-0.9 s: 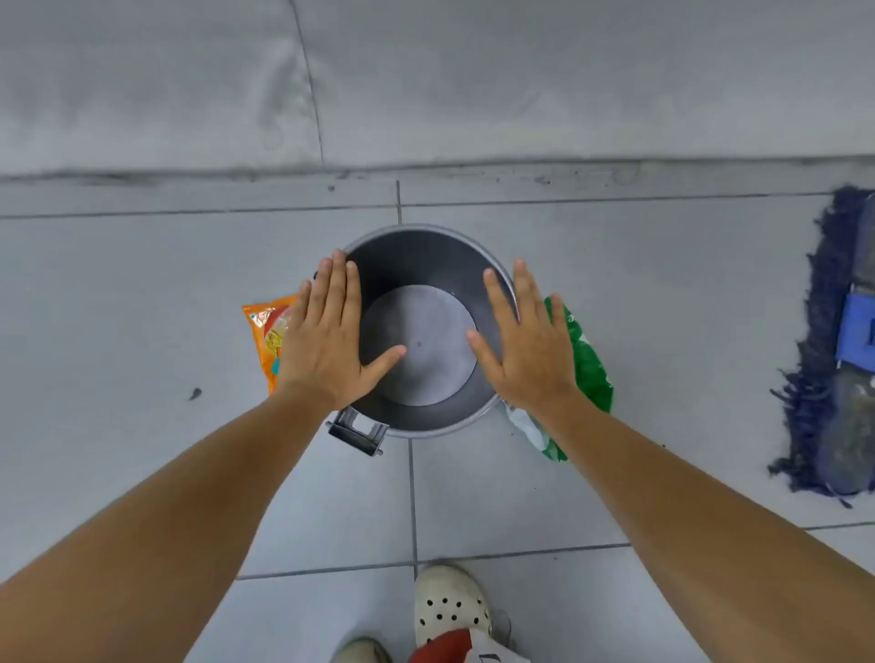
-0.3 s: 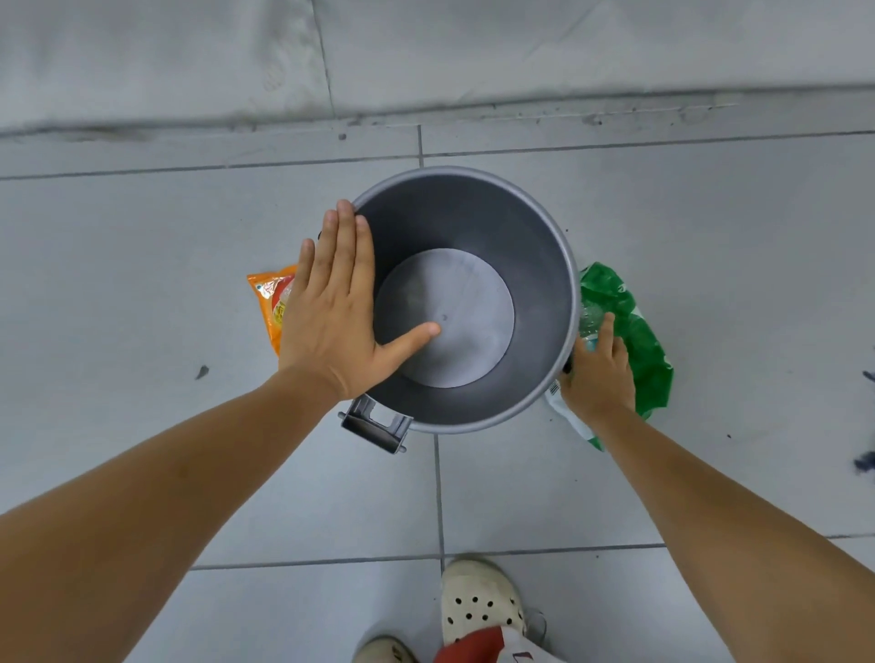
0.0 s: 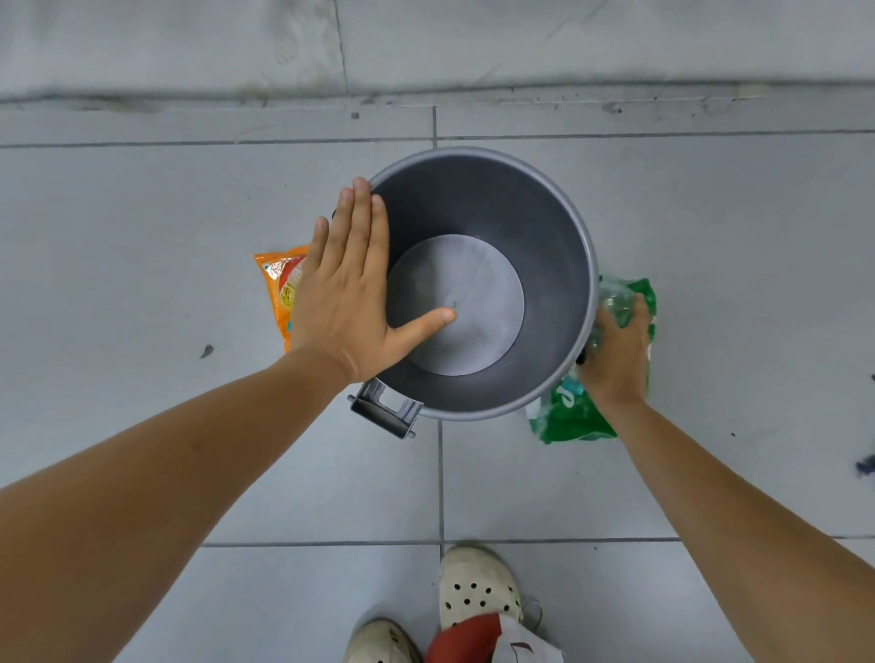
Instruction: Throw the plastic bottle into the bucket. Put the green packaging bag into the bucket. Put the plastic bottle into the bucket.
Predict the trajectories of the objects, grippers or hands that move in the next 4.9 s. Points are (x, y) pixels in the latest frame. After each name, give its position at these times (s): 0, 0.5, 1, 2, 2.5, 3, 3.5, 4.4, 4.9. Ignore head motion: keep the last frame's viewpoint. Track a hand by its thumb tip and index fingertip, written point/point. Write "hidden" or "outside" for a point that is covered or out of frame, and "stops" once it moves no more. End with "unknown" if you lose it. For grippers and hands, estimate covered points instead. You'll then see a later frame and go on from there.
small clear plastic bottle with teal label: (596, 342) (494, 261) (433, 284) (433, 284) hidden hidden hidden hidden hidden
green Sprite packaging bag: (591, 390) (591, 390) (612, 357) (767, 243) (461, 291) stops
small clear plastic bottle with teal label: hidden hidden hidden hidden hidden hidden (365, 349) (449, 367) (414, 315)
left hand: (448, 300)/(374, 197) (448, 300)/(377, 196) (451, 305)/(379, 194) (440, 302)/(373, 195) (437, 295)/(375, 198) (346, 230)/(318, 181) (362, 337)/(323, 286) (388, 262)/(353, 200) (297, 264)/(264, 245)
right hand: (583, 330)/(580, 318) (554, 232)/(612, 162) (514, 406)/(567, 367) outside/(854, 368) (493, 314)/(518, 218) (478, 286)/(528, 213) (477, 285)/(530, 212) (483, 274)/(530, 208) (488, 271)/(530, 209)

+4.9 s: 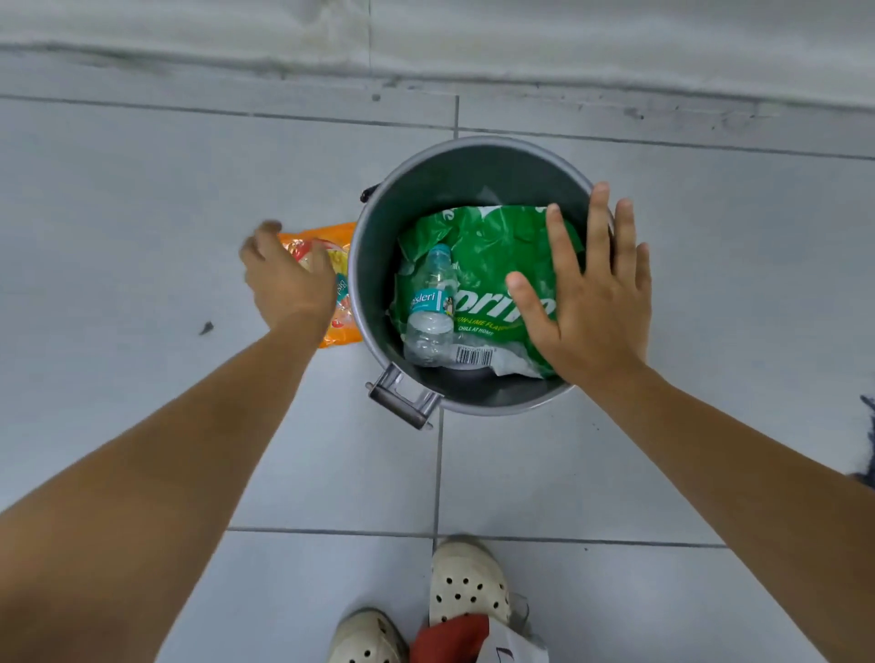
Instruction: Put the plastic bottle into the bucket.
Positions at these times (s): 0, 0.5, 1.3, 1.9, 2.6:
small clear plastic bottle with teal label: (340, 286) (343, 296) (477, 294) (481, 277) (481, 277)
orange snack packet: (325, 282) (325, 282) (325, 282) (325, 282) (313, 295)
left hand: (313, 244)/(279, 222) (355, 286)/(322, 251) (482, 297)/(517, 229) (302, 205)/(275, 192) (351, 330)/(335, 301)

